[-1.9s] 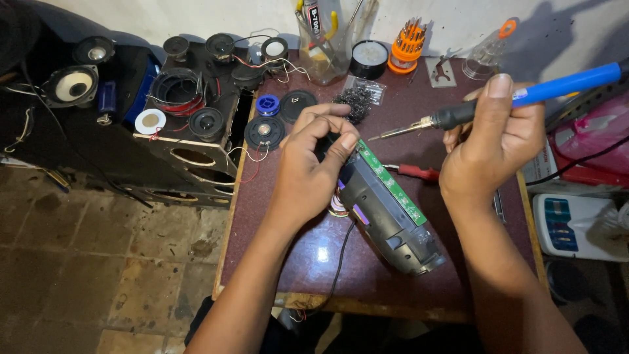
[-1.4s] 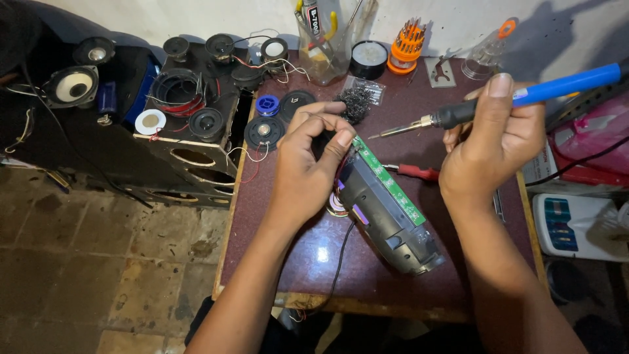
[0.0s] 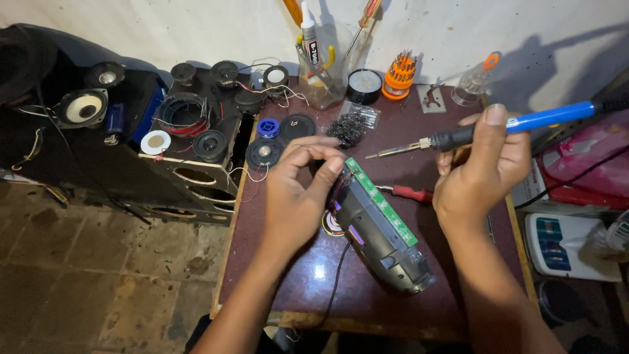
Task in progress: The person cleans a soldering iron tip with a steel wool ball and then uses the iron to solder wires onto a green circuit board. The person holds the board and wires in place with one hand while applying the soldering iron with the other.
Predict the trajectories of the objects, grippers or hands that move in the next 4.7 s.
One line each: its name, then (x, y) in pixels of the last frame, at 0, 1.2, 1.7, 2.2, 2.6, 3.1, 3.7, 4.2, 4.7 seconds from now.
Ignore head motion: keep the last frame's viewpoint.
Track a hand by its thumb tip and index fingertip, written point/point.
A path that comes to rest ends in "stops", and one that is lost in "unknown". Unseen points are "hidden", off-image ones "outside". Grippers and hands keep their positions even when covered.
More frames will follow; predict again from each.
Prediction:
blue-handled soldering iron: (488, 130) (485, 131) (483, 131) (477, 131) (471, 132) stops
left hand: (336, 158)/(341, 158) (348, 164)/(349, 165) stops
right hand: (499, 115)/(475, 128) (492, 115)/(471, 130) (489, 115)/(470, 128) (479, 114)/(467, 126) (472, 114)/(463, 130) stops

